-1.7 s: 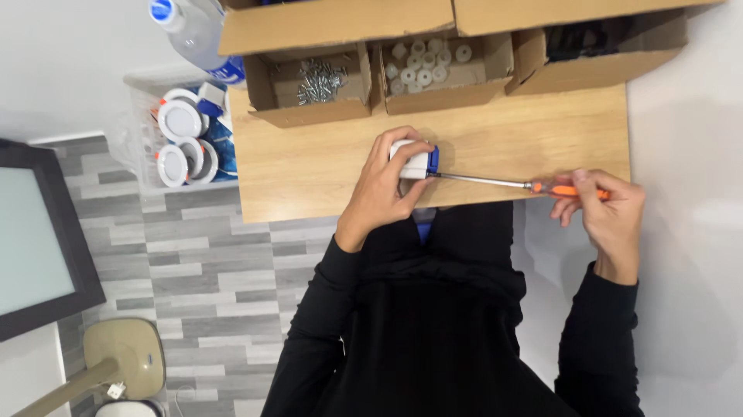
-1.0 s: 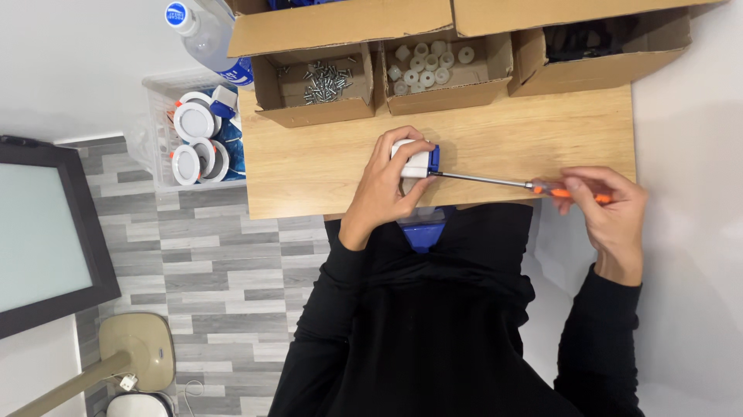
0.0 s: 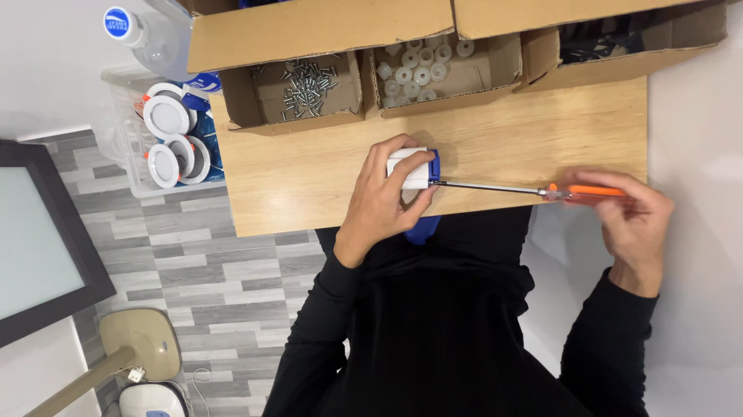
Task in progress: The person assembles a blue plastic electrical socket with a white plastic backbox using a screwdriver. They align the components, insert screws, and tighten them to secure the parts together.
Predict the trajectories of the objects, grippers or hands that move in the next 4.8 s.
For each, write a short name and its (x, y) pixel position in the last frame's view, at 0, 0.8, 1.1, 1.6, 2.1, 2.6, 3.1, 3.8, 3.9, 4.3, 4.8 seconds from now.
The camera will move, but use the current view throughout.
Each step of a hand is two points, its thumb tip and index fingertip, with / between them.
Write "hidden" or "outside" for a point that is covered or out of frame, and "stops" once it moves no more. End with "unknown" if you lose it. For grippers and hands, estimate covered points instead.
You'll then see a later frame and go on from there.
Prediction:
orange-handled screwdriver: (543, 192) (546, 191) (548, 187) (546, 189) (545, 193) (558, 194) (561, 196) (568, 176) (567, 177) (548, 182) (545, 181)
left hand: (437, 182)/(429, 153) (434, 183)/(430, 152) (434, 182)/(429, 153) (433, 182)/(429, 153) (439, 184)/(431, 153) (453, 180)/(450, 175) (363, 111)/(359, 110) (442, 194)/(420, 149) (442, 193)/(421, 149) (437, 188)/(424, 166) (439, 188)/(433, 162)
right hand: (596, 187)/(581, 182) (595, 177)/(588, 177) (580, 201)/(599, 182) (581, 202)/(595, 185) (575, 211)/(591, 199) (593, 214)/(612, 205) (601, 214)/(620, 206) (635, 182)/(639, 176) (635, 181)/(639, 176) (615, 185)/(620, 177) (606, 183)/(611, 174)

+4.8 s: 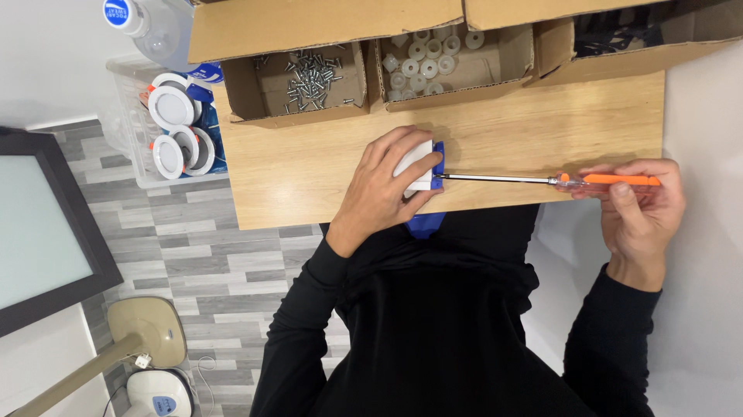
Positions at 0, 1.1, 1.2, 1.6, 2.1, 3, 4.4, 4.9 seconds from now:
right hand: (616, 182)/(622, 174) (592, 189)/(598, 172) (587, 192)/(602, 176) (602, 166)/(599, 155) (595, 202)/(598, 167) (600, 182)/(596, 176) (586, 192)/(601, 181) (600, 186)/(589, 183)

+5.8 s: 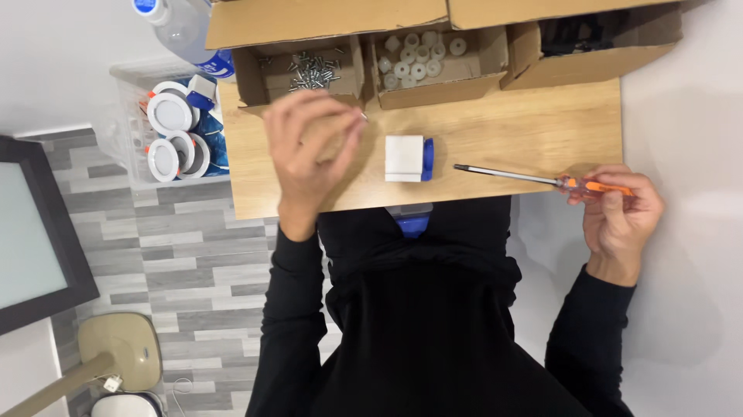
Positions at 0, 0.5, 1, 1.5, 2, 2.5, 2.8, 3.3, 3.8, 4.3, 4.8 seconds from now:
orange-handled screwdriver: (553, 182) (563, 172) (541, 168) (544, 173) (535, 181) (531, 182) (530, 182) (533, 181) (525, 183) (522, 184) (523, 177)
left hand: (363, 125)/(353, 119) (354, 120)/(341, 125) (435, 175)/(416, 136) (433, 172)/(417, 149) (429, 168)/(418, 156) (427, 168)/(423, 154) (427, 169)/(424, 155) (428, 170)/(425, 154) (426, 170)/(433, 152) stops
right hand: (611, 192)/(601, 184) (607, 189)/(609, 172) (605, 169)/(604, 164) (605, 173)/(606, 169) (593, 181)/(594, 175) (590, 178)/(591, 174) (588, 177)/(591, 173) (590, 176)/(587, 171) (564, 190)/(569, 173) (568, 172)/(559, 169) (570, 187)/(564, 165)

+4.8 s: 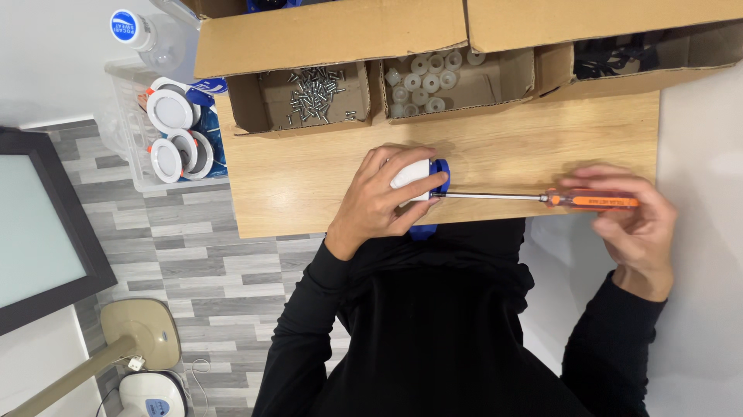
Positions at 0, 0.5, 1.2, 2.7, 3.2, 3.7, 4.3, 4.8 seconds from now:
right hand: (594, 214)/(589, 187) (577, 211)/(597, 191) (581, 212)/(597, 192) (596, 186)/(583, 190) (575, 216)/(597, 188) (586, 207)/(595, 190) (583, 220)/(598, 219) (592, 224)/(610, 230)

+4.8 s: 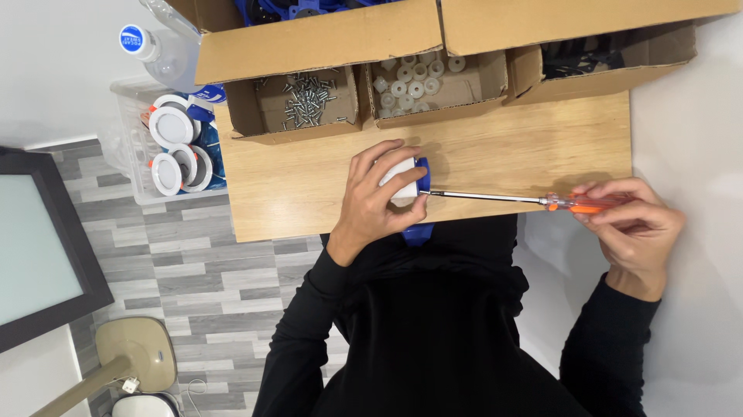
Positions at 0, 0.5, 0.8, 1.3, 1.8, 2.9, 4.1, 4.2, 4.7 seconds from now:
orange-handled screwdriver: (540, 200) (547, 197) (544, 195) (553, 192) (552, 185) (534, 191) (530, 198) stops
left hand: (424, 189)/(423, 175) (410, 177)/(403, 168) (339, 117)/(318, 123) (425, 196)/(407, 158) (438, 193)/(421, 161) (433, 197)/(427, 178) stops
right hand: (576, 218)/(593, 222) (584, 213)/(605, 219) (589, 211)/(608, 203) (623, 181)/(621, 179) (622, 178)/(622, 174) (593, 183)/(597, 182) (580, 181)/(574, 183) (578, 189)/(580, 184) (587, 176)/(572, 182)

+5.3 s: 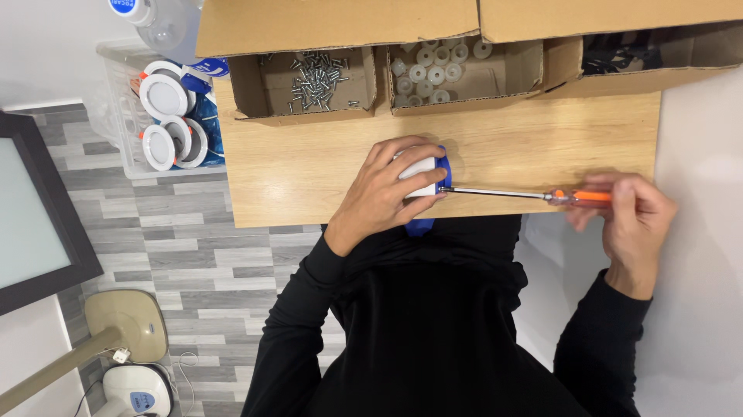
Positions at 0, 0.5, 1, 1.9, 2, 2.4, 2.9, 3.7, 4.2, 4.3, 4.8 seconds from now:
orange-handled screwdriver: (546, 197) (551, 194) (548, 197) (552, 193) (552, 192) (549, 194) (548, 198) (556, 197) (568, 174) (569, 174) (571, 185)
right hand: (612, 183)/(589, 182) (599, 202)/(613, 192) (593, 196)/(592, 189) (593, 205)/(612, 191) (591, 206)/(612, 191) (603, 180)/(602, 179) (607, 179)/(595, 180) (607, 207)/(619, 194) (627, 155)/(638, 153) (624, 165)/(653, 142) (639, 183)/(652, 174)

